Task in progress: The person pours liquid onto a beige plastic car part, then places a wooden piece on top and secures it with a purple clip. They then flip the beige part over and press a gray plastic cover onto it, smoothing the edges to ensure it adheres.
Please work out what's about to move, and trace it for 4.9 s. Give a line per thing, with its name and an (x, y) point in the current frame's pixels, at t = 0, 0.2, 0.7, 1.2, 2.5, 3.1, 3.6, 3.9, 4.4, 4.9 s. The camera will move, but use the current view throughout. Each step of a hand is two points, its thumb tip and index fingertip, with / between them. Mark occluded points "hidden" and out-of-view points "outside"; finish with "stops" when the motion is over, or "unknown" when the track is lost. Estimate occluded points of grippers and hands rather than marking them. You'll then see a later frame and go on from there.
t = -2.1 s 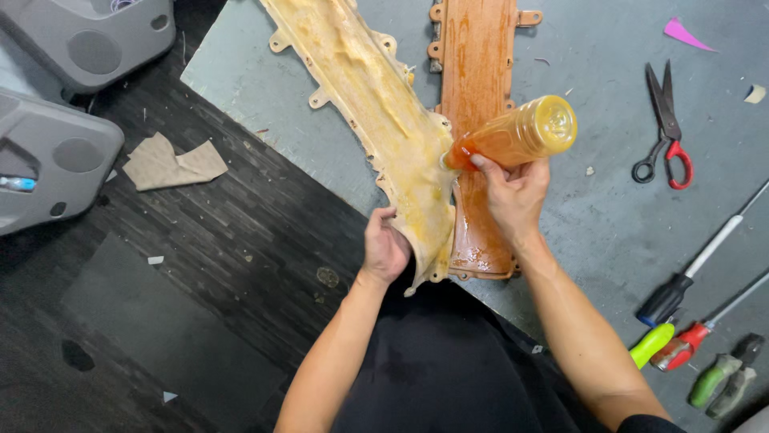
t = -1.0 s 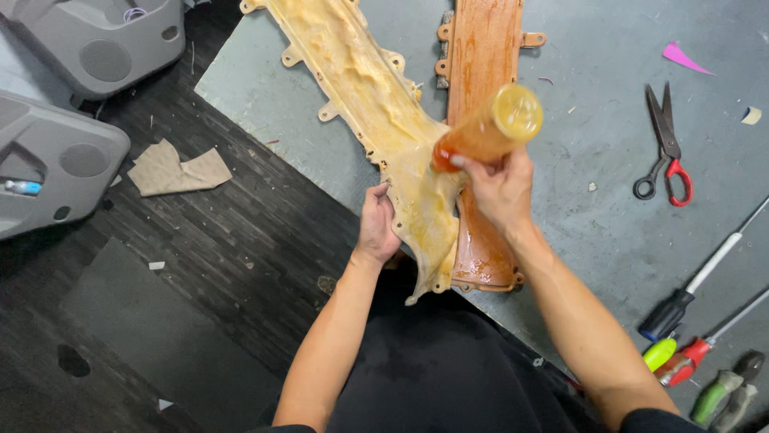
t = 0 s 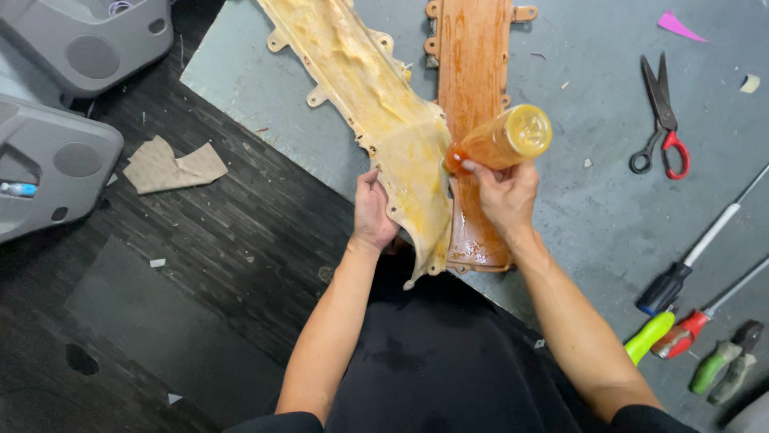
plastic bottle of amber glue: (499, 141) (507, 147) (496, 160) (500, 174) (428, 202) (423, 212) (430, 198) (424, 211) (425, 214) (433, 227)
beige fabric-covered car panel: (362, 79) (363, 80) (364, 82) (368, 91) (370, 101) (376, 101) (379, 104) (377, 105) (374, 105) (366, 105)
left hand: (375, 170)/(401, 151) (372, 170)/(401, 151) (370, 159)/(403, 143) (369, 139)/(405, 133) (375, 255)/(381, 217) (377, 251)/(374, 227) (371, 245)/(369, 223) (366, 246)/(366, 222) (361, 247)/(359, 219) (354, 246)/(353, 215)
right hand: (470, 162)/(487, 142) (477, 169)/(500, 144) (474, 181)/(497, 158) (474, 196)/(495, 167) (409, 227)/(422, 198) (406, 240)/(412, 215) (412, 223)/(420, 200) (405, 237)/(409, 215) (408, 243)/(425, 206) (422, 254)/(424, 228)

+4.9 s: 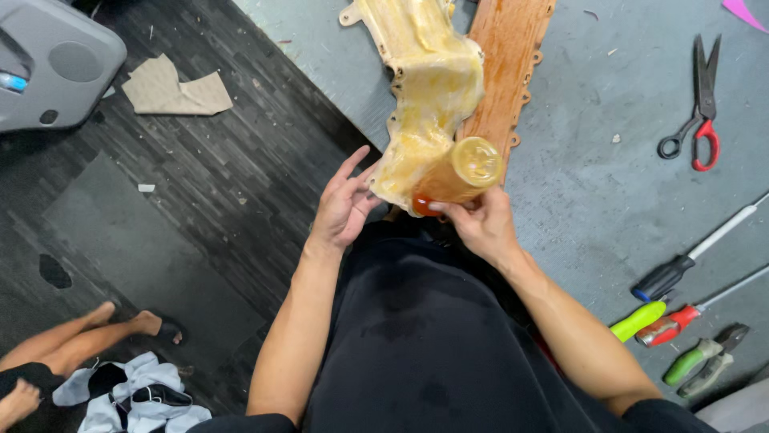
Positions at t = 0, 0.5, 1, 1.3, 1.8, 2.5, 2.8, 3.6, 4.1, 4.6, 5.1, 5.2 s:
plastic bottle of amber glue: (457, 176) (471, 125) (588, 115) (569, 131) (588, 118) (483, 108) (488, 90) (679, 186) (674, 214) (665, 209) (654, 206) (654, 206)
beige fabric-covered car panel: (412, 22) (411, 26) (410, 23) (412, 26) (429, 39) (428, 38) (423, 34) (420, 27) (404, 16) outside stops
left hand: (365, 181)/(369, 148) (378, 186)/(378, 159) (357, 199)/(380, 176) (371, 194)/(397, 186) (432, 215)/(456, 212) (419, 154)/(412, 148) (416, 156)/(411, 153) (424, 158)/(416, 154) (417, 159)/(408, 156) (457, 84)/(459, 54) (517, 0)/outside outside
right hand: (438, 202)/(446, 175) (437, 152)/(453, 122) (598, 110)/(575, 97) (552, 135)/(568, 125) (554, 130)/(591, 113) (457, 134)/(466, 113) (460, 116)/(467, 93) (693, 206)/(655, 183) (682, 220)/(648, 199) (677, 235)/(606, 190) (649, 264)/(607, 223) (637, 253)/(595, 216)

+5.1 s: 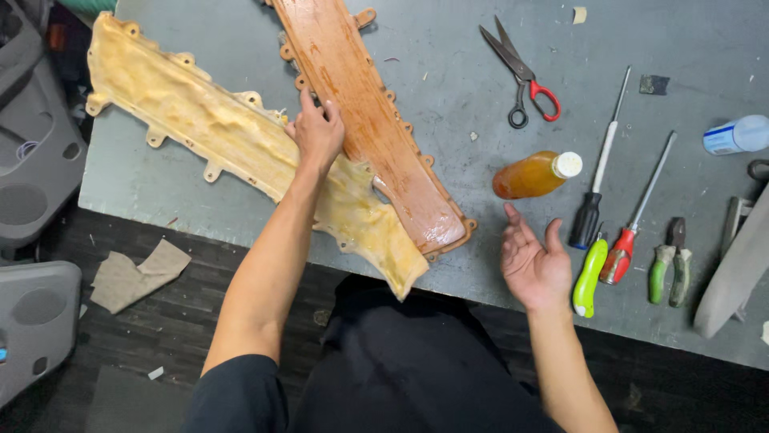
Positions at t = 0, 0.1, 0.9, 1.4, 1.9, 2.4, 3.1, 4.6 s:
wood-grain trim panel: (352, 90) (352, 90) (352, 90) (344, 56) (342, 53) (345, 53) (335, 46) (338, 44)
left hand: (333, 105)/(309, 89) (333, 100)/(308, 83) outside outside outside outside (290, 30)/(276, 10) (303, 45)/(289, 18)
right hand: (561, 221)/(509, 209) (545, 219)/(496, 210) (471, 211)/(462, 211) (467, 251)/(462, 249) (451, 229)/(451, 229) (420, 126)/(424, 122) (368, 3)/(373, 4) outside

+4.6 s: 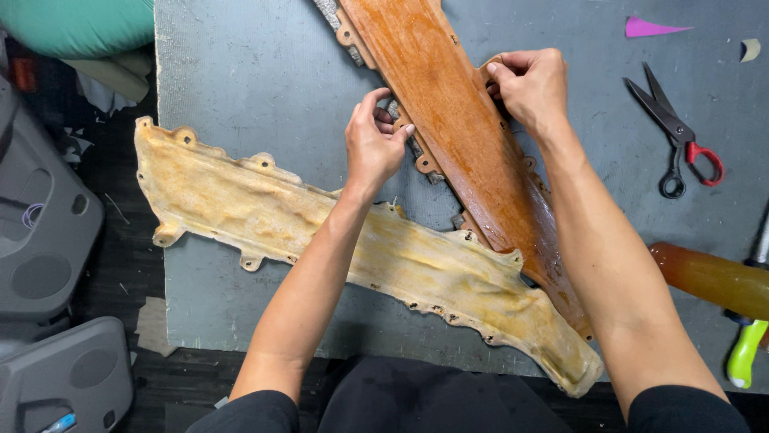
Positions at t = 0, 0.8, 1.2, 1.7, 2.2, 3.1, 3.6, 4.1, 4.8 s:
wood-grain trim panel: (454, 120) (455, 120) (456, 120) (454, 121) (458, 116) (459, 128) (430, 126) stops
small purple scrap with beige backing: (750, 49) (750, 49) (750, 49) (750, 49) (750, 49) (742, 52) (701, 29) (515, 110) (468, 99)
left hand: (411, 128)/(390, 94) (412, 130)/(391, 95) (413, 129)/(391, 95) (412, 129)/(390, 95) (416, 127)/(396, 95) (404, 130)/(387, 100) (367, 120)/(365, 89) (436, 43)/(463, 24) (446, 62)/(483, 46)
right hand: (491, 66)/(489, 62) (489, 69)/(489, 66) (503, 45)/(492, 65) (497, 53)/(490, 67) (513, 45)/(498, 64) outside (712, 36)/(715, 26) (519, 109)/(522, 96) (478, 99)/(483, 98)

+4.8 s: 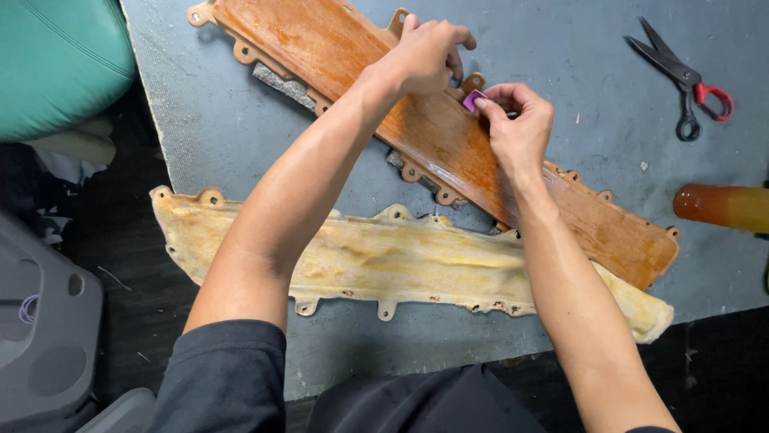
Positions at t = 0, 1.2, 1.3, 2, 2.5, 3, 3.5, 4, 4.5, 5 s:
small purple scrap with beige backing: (473, 101) (461, 91) stops
left hand: (436, 70)/(468, 48) (455, 87)/(477, 52) (460, 88)/(477, 51) (460, 89)/(476, 50) (457, 86)/(477, 50) (461, 87)/(476, 57) (457, 83)/(473, 67) (461, 83)/(469, 78) stops

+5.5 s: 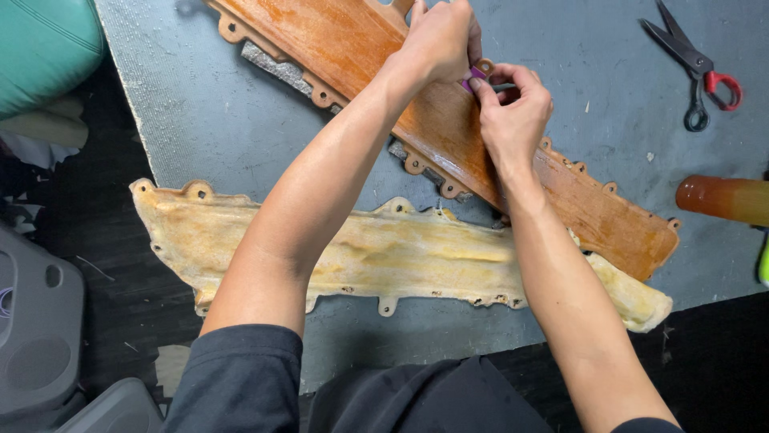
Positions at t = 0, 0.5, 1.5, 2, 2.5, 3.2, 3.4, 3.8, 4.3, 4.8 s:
small purple scrap with beige backing: (472, 79) (472, 79) (469, 77) (472, 76) (473, 76) (478, 74) (477, 63) (460, 59) (450, 55) (450, 55)
left hand: (465, 69)/(469, 62) (470, 71)/(474, 57) (462, 64)/(469, 59) (457, 58)/(473, 58) (462, 64)/(474, 59) (465, 64)/(476, 56) (469, 66)/(479, 57) (447, 45)/(459, 49) outside (478, 120)/(474, 85)
right hand: (476, 79)/(488, 73) (476, 76)/(488, 72) (480, 78)/(485, 66) (485, 70)/(485, 64) (488, 78)/(494, 52) (485, 79)/(497, 49) (520, 106)/(542, 69) (559, 273)/(567, 246) (605, 343)/(614, 322) (688, 312)/(694, 290)

